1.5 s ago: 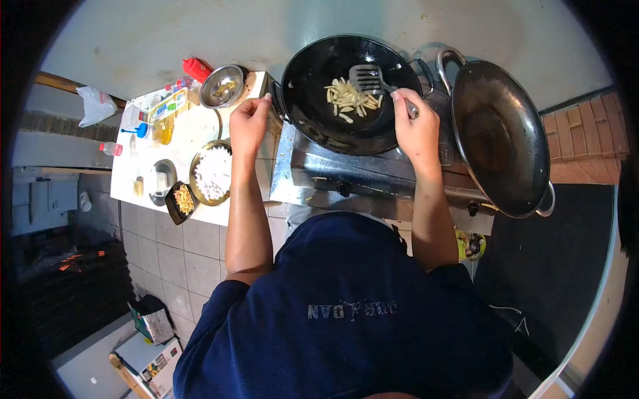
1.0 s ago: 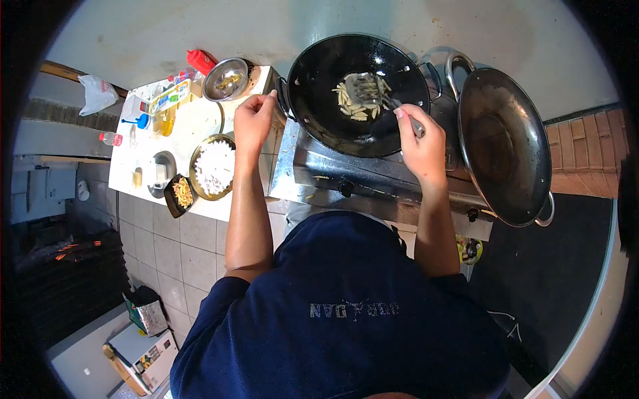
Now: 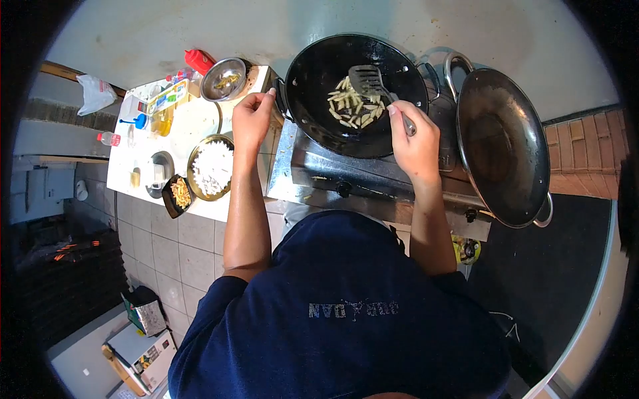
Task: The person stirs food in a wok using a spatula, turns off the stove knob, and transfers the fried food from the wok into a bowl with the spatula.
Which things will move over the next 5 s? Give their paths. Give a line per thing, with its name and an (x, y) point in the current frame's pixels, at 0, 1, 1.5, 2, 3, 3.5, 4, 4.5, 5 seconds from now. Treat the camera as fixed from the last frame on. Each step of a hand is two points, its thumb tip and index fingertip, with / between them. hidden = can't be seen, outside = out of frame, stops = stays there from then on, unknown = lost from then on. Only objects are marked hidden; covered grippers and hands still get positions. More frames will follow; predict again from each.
slotted metal spatula: (379, 90) (379, 88) (394, 77) (382, 89) (385, 99) (376, 101) (381, 99) (383, 103) (374, 108)
right hand: (394, 106)/(395, 102) (396, 96)/(396, 93) (403, 91)/(403, 86) (407, 101)/(407, 101) (401, 109)/(402, 105) (393, 115)/(392, 111) (398, 113)/(397, 108) (407, 115)/(407, 113) (392, 124)/(393, 120)

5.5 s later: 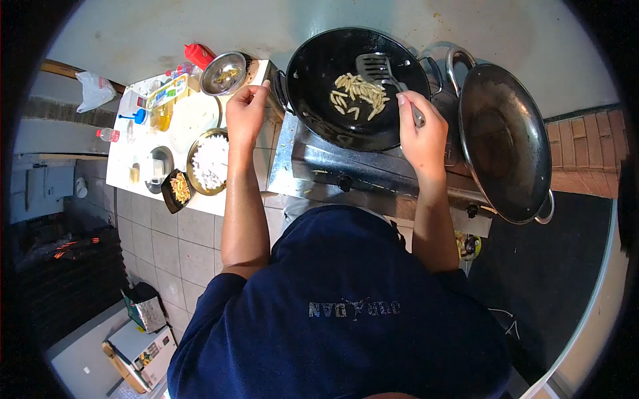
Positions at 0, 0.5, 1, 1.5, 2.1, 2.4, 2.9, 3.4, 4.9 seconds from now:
slotted metal spatula: (388, 79) (390, 80) (375, 94) (382, 86) (403, 92) (389, 87) (402, 77) (382, 89) (385, 80)
right hand: (403, 97)/(405, 93) (408, 94)/(407, 92) (398, 105)/(396, 103) (399, 102)/(401, 100) (421, 100)/(421, 99) (410, 104)/(410, 100) (412, 95)/(412, 92) (399, 96)/(399, 93) (402, 97)/(402, 94)

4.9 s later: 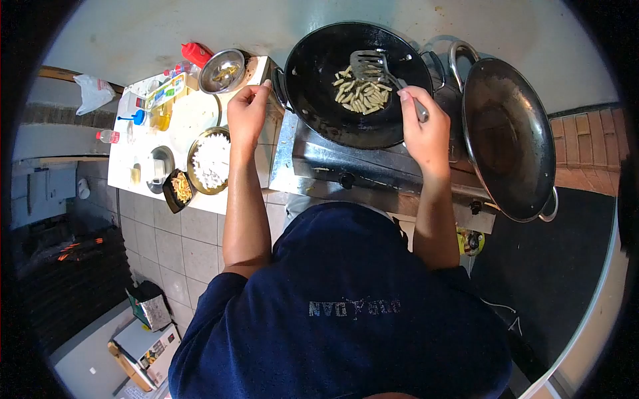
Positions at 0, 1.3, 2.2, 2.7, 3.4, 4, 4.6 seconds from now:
slotted metal spatula: (385, 76) (407, 63) (371, 68) (392, 81) (393, 84) (377, 89) (387, 92)
right hand: (403, 93)/(403, 90) (416, 83)/(416, 80) (388, 78)/(388, 74) (413, 93)/(412, 91) (414, 102)/(414, 98) (396, 103)/(396, 97) (407, 107)/(407, 104)

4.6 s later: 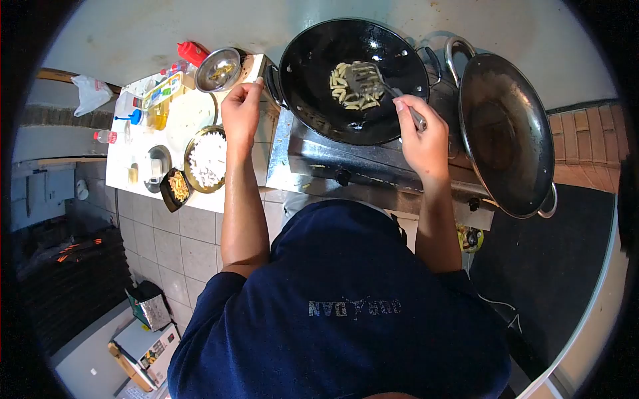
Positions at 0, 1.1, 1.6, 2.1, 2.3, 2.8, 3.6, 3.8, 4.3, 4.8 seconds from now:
slotted metal spatula: (381, 87) (369, 73) (368, 83) (387, 77) (398, 80) (374, 84) (374, 81) (373, 86) (382, 71) (362, 71)
left hand: (259, 78)/(263, 88) (254, 78)/(258, 88) (257, 79)/(261, 90) (256, 79)/(260, 89) (256, 78)/(260, 88) (258, 77)/(261, 88) (259, 76)/(263, 87) (264, 72)/(266, 83) (270, 73)/(267, 83) (275, 73)/(269, 84)
right hand: (402, 102)/(402, 99) (385, 88)/(385, 84) (393, 94)/(392, 89) (409, 94)/(408, 91) (417, 95)/(416, 92) (402, 97)/(401, 94) (391, 102)/(392, 97) (387, 107)/(388, 101) (398, 98)/(398, 93) (384, 84)/(388, 84)

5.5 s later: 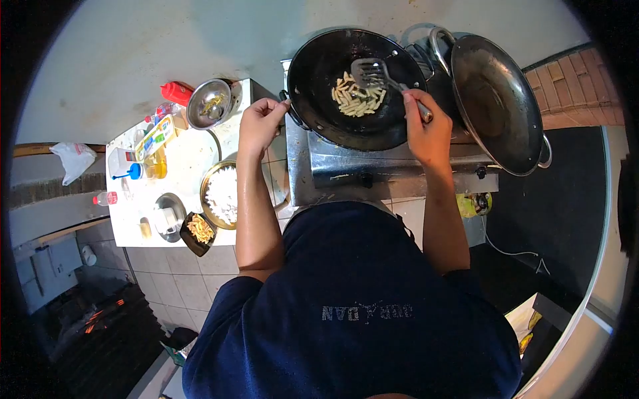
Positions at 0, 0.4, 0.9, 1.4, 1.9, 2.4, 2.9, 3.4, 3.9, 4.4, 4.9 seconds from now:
slotted metal spatula: (387, 82) (394, 89) (380, 110) (392, 101) (392, 97) (386, 96) (379, 88) (392, 86) (370, 97) (384, 85) (378, 105)
left hand: (288, 99)/(283, 111) (288, 99)/(284, 112) (286, 98)/(283, 111) (277, 93)/(278, 108) (278, 96)/(279, 111) (283, 101)/(282, 114) (276, 108)/(278, 123) (269, 116)/(271, 131) (269, 111)/(271, 124) (271, 109)/(273, 121) (270, 103)/(273, 115)
right hand: (408, 96)/(408, 93) (415, 90)/(413, 90) (414, 108)/(405, 107) (413, 132)/(411, 122) (408, 124)/(407, 118) (408, 119)/(406, 112) (401, 109)/(396, 103) (414, 100)/(411, 96) (397, 108)/(394, 103) (401, 100)/(399, 94) (407, 120)/(403, 115)

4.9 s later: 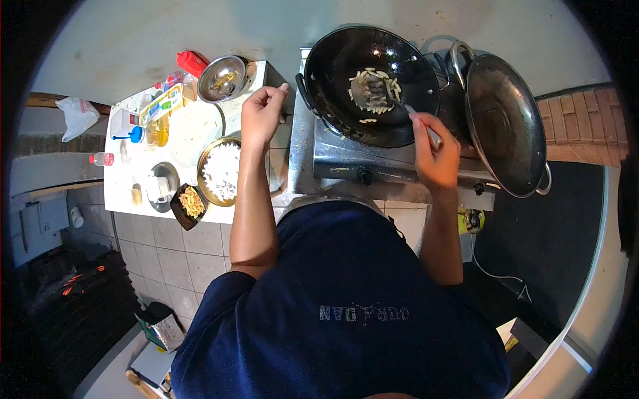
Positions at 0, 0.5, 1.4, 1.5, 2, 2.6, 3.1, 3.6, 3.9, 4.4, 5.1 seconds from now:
slotted metal spatula: (392, 102) (415, 88) (399, 87) (392, 91) (394, 82) (386, 85) (396, 82) (407, 88) (410, 91) (390, 86) (387, 84)
right hand: (419, 120)/(416, 116) (427, 103)/(425, 99) (417, 99)/(415, 95) (412, 99)/(411, 96) (414, 96)/(413, 92) (409, 96)/(409, 93) (413, 95)/(413, 92) (417, 95)/(417, 92) (422, 94)/(422, 92) (409, 93)/(409, 89) (409, 90)/(407, 88)

